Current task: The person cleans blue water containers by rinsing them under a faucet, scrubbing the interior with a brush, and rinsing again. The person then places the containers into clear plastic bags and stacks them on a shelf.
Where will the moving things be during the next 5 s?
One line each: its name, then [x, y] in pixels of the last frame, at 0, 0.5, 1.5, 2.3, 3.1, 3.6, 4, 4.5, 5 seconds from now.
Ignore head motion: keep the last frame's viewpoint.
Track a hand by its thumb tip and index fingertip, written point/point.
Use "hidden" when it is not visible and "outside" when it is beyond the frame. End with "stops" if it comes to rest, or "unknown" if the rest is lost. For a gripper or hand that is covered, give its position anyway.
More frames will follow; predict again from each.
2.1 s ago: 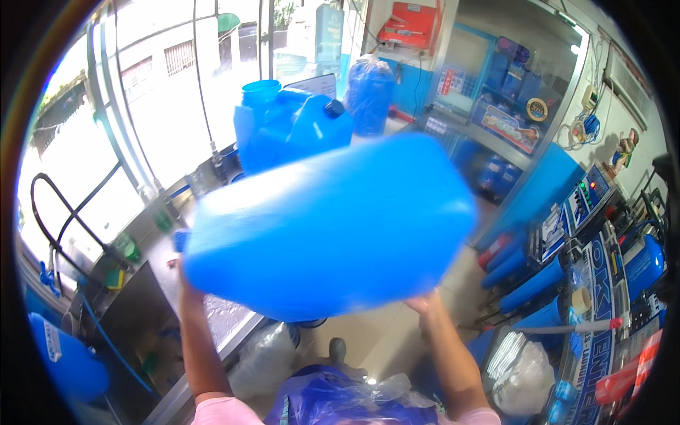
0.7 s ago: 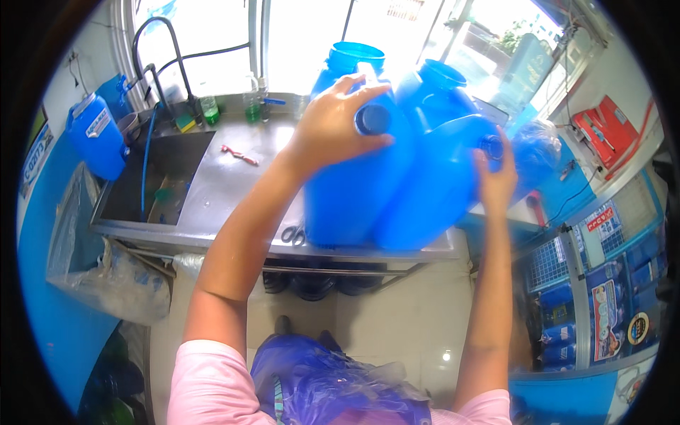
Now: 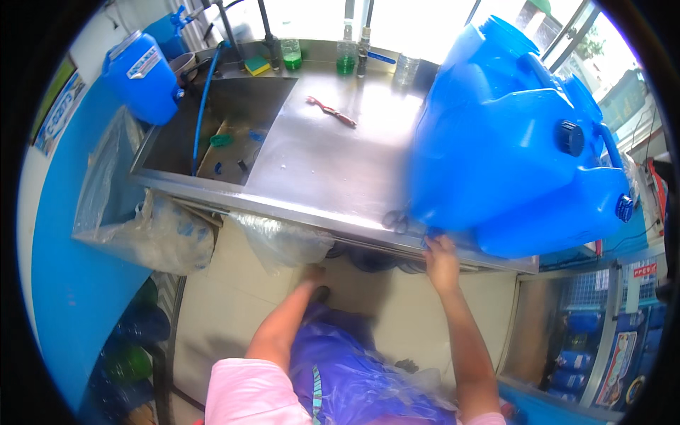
clear plastic bag: hidden hidden [306, 249] [314, 276] [358, 330] [429, 404] [442, 382] [466, 363] [454, 358]
small plastic seal strip: [433, 234] [411, 330] outside hidden hidden hidden hidden hidden hidden
left hand: [322, 273]/[322, 271] [292, 240]/[297, 241] [297, 236]/[298, 235] [310, 257]/[316, 246] [369, 316]/[375, 316] [412, 352]/[426, 354] [472, 352]/[461, 359] [447, 304]/[451, 295] [481, 338]/[481, 343]
right hand: [425, 254]/[427, 240] [414, 339]/[416, 333] outside [340, 289]/[339, 285] [378, 353]/[394, 347] outside/[483, 409] [454, 403]/[474, 412] [470, 415]/[473, 410] [451, 379]/[475, 378]

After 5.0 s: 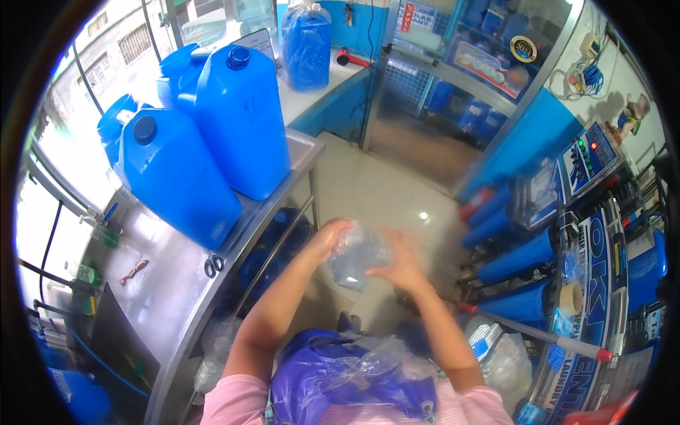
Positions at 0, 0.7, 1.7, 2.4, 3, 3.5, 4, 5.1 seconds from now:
blue water container with blue cap: [239, 119] [239, 119] [239, 119] [239, 119] [239, 119] [239, 119] [239, 119] [359, 49]
clear plastic bag: [359, 255] [354, 248] [386, 272] [372, 266] [374, 278] [370, 261] [331, 225] [295, 164]
left hand: [346, 224]/[354, 225] [292, 228]/[286, 208] [321, 248]/[320, 238] [308, 249]/[305, 231] [308, 258]/[319, 249] [294, 236]/[300, 235] [262, 263]/[253, 248] [249, 138]/[252, 136]
right hand: [386, 261]/[394, 236] [398, 238]/[397, 226] [448, 274]/[441, 257] [430, 288]/[429, 280] [432, 284]/[431, 272] [430, 274]/[428, 265] [402, 180]/[392, 173] [451, 86]/[442, 77]

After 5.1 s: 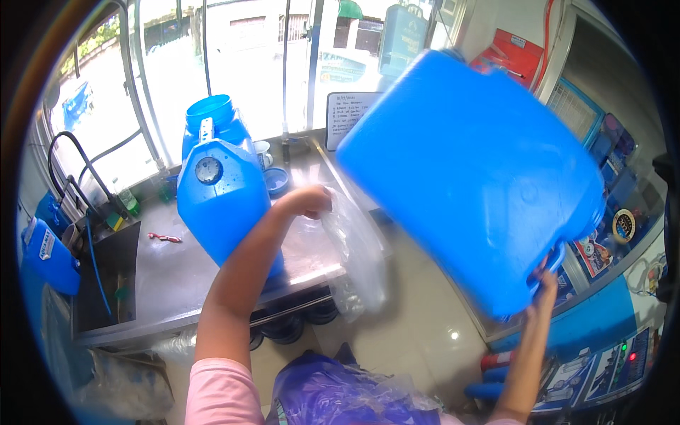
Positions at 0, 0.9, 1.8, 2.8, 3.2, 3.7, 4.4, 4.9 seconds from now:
blue water container with blue cap: [473, 181] [433, 258] [456, 230] [442, 192] [359, 163] [323, 166] stops
clear plastic bag: [356, 255] [336, 214] [457, 177] [419, 184] [330, 228] [326, 236] stops
left hand: [325, 210]/[330, 208] [378, 157]/[371, 159] [370, 225]/[367, 221] [388, 302]/[368, 252] [348, 256]/[377, 244] [341, 259]/[371, 255] [489, 333]/[492, 335] [494, 333]/[492, 335]
right hand: [537, 269]/[535, 251] [464, 335]/[472, 331] [470, 324]/[470, 312] [491, 268]/[491, 257] [397, 132]/[405, 103] [354, 119]/[358, 104] [599, 371]/[599, 372] [591, 350]/[594, 348]

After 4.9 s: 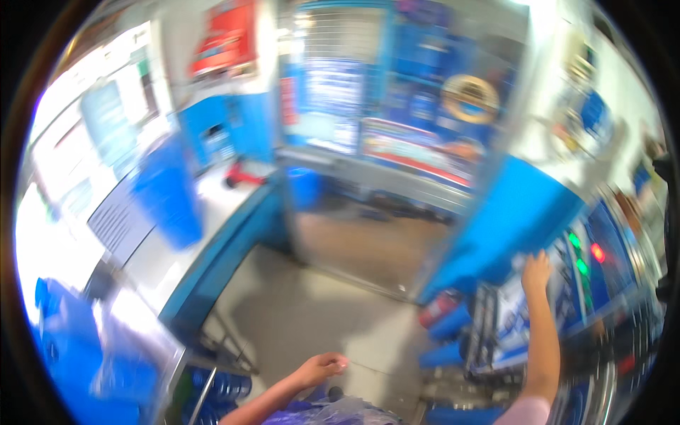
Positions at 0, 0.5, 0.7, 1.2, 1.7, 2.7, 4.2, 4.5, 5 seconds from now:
blue water container with dark cap and label: [69, 367] [69, 367] [69, 367] [69, 367] [69, 367] hidden [81, 392] stops
blue water container with blue cap: [119, 377] [119, 377] [119, 377] [85, 332] [91, 341] [78, 381] stops
clear plastic bag: [125, 367] [125, 367] [125, 367] [159, 377] [153, 356] [113, 366] stops
left hand: [341, 364]/[346, 361] [117, 344]/[112, 333] [66, 360]/[54, 355] [67, 343]/[48, 342] [66, 339]/[48, 340] unknown
right hand: [526, 266]/[528, 261] [231, 308]/[220, 299] [154, 307]/[141, 300] [100, 295]/[93, 291] [91, 297]/[89, 297] [97, 344]/[84, 346] outside outside unknown

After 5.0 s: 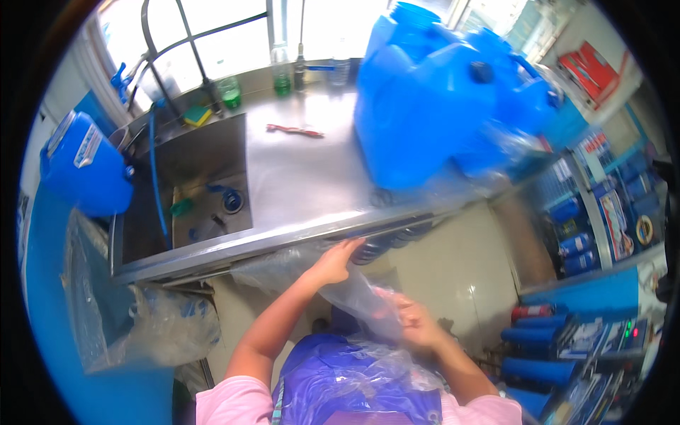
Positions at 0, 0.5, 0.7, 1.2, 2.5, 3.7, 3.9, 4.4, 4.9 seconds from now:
clear plastic bag: [367, 297] [467, 321] [479, 320] [475, 312] [445, 300] [431, 322] [447, 312] [460, 287] [404, 291]
left hand: [342, 269]/[361, 242] [435, 299]/[440, 291] [452, 305]/[459, 295] [435, 272]/[437, 267] [390, 265]/[390, 251] [372, 263]/[366, 252] [396, 260]/[420, 255] [386, 268]/[401, 245] [345, 257]/[351, 255]
right hand: [402, 328]/[412, 324] [497, 316]/[518, 310] [453, 309]/[459, 307] [496, 325]/[494, 328] [485, 317]/[488, 301] [496, 358]/[496, 343] [481, 347]/[482, 339] [493, 324]/[495, 323] [457, 325]/[454, 308]

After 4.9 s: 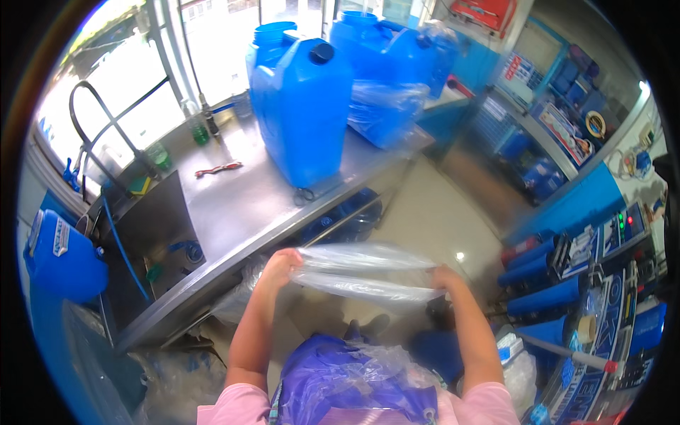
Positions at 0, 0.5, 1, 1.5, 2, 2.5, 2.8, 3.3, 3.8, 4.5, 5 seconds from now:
blue water container with dark cap and label: [301, 106] [301, 106] [343, 111] [461, 147] [399, 197] [408, 199] [421, 201] [450, 187] [441, 173] [400, 188] [421, 149]
clear plastic bag: [363, 273] [323, 263] [317, 266] [312, 207] [289, 199] [293, 179] [308, 147] [428, 116] [432, 137] [360, 165] [415, 146]
left hand: [295, 261]/[301, 257] [253, 292]/[249, 262] [275, 282]/[275, 248] [265, 197]/[271, 164] [285, 167]/[296, 125] [301, 105]/[314, 77] [379, 123]/[415, 110] [336, 201]/[320, 179] [353, 247]/[364, 234] [473, 184]/[474, 136] [421, 292]/[434, 248]
right hand: [432, 287]/[424, 272] [367, 118]/[367, 96] [369, 108]/[398, 76] [514, 245]/[521, 226] [458, 266]/[461, 249] [444, 288]/[463, 269] [458, 281]/[475, 267] [470, 290]/[476, 284] [455, 275]/[457, 262] [446, 277]/[450, 267] [445, 259]/[453, 249]

